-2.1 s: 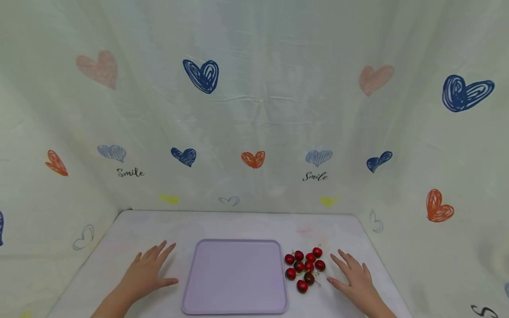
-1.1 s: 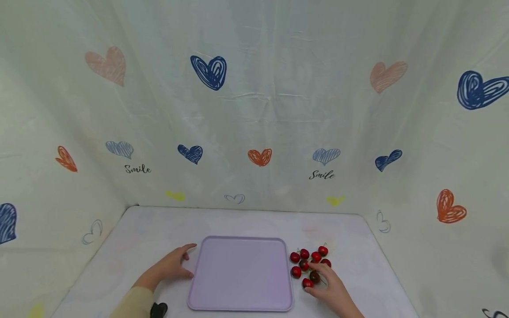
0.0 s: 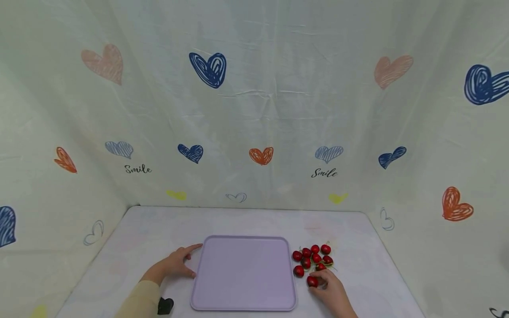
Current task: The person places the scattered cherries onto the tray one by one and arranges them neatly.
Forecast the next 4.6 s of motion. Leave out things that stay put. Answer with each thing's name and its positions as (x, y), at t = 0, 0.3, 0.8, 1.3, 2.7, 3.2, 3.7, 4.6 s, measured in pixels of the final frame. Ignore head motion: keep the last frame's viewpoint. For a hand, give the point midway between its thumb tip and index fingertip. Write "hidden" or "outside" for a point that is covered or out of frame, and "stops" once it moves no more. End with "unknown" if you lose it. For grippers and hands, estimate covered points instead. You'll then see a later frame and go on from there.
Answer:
red cherry: (313, 282) (310, 276) (285, 269) (258, 264) (218, 247) (213, 245) stops
right hand: (308, 286) (305, 281) (279, 274) (254, 269) (213, 252) (208, 250) stops

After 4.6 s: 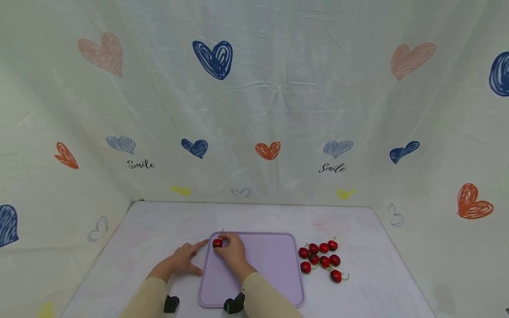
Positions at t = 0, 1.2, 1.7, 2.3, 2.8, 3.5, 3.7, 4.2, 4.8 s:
red cherry: (217, 243) (217, 254) stops
red cherry: (305, 267) (305, 267) (305, 267) (310, 268) (310, 268) (309, 267) (309, 264) (292, 255) (267, 252)
right hand: (213, 246) (269, 261) (296, 266) (307, 271) (307, 271) (306, 270) (305, 266) (287, 257) (262, 255)

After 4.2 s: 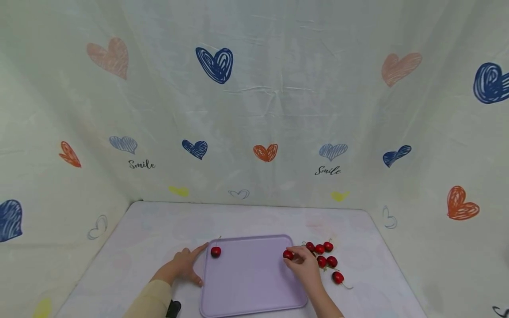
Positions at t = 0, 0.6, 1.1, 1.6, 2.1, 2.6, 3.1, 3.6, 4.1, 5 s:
red cherry: (288, 254) (264, 251) (248, 249) (238, 249) (233, 249) stops
right hand: (283, 257) (259, 255) (244, 254) (234, 254) (229, 255) (227, 255) (227, 254) (227, 255) (227, 255) (251, 257)

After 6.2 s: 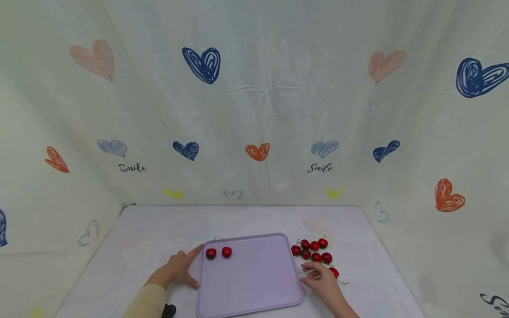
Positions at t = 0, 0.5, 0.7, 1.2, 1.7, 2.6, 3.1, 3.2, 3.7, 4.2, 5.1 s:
red cherry: (334, 272) (334, 272) (334, 272) (333, 269) (333, 269) (330, 273) (316, 265) (312, 263) (286, 255) (262, 252) (242, 249)
right hand: (300, 277) (322, 285) (326, 286) (332, 278) (332, 274) (327, 276) (311, 269) (306, 267) (282, 260) (257, 257) (239, 255)

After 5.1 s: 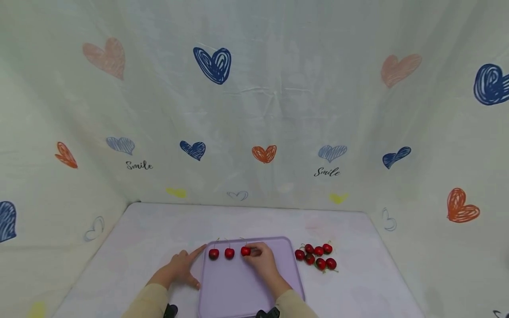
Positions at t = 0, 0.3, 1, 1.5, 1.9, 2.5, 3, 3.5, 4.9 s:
right hand: (242, 256) (241, 256) (240, 256) (242, 255) (241, 256) (242, 256) (244, 256) (260, 257) (298, 259)

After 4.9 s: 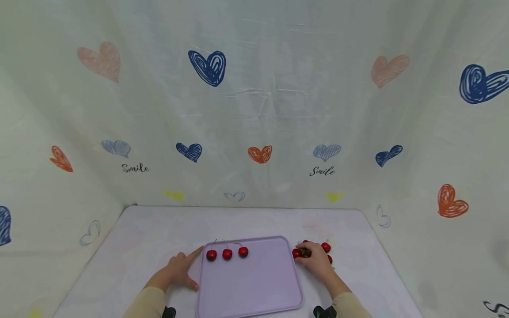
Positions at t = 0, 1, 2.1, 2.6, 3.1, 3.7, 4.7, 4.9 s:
red cherry: (297, 254) (278, 248) (258, 251) stops
right hand: (294, 257) (276, 253) (255, 256) (253, 255) (252, 255) (253, 255) (279, 254) (285, 258)

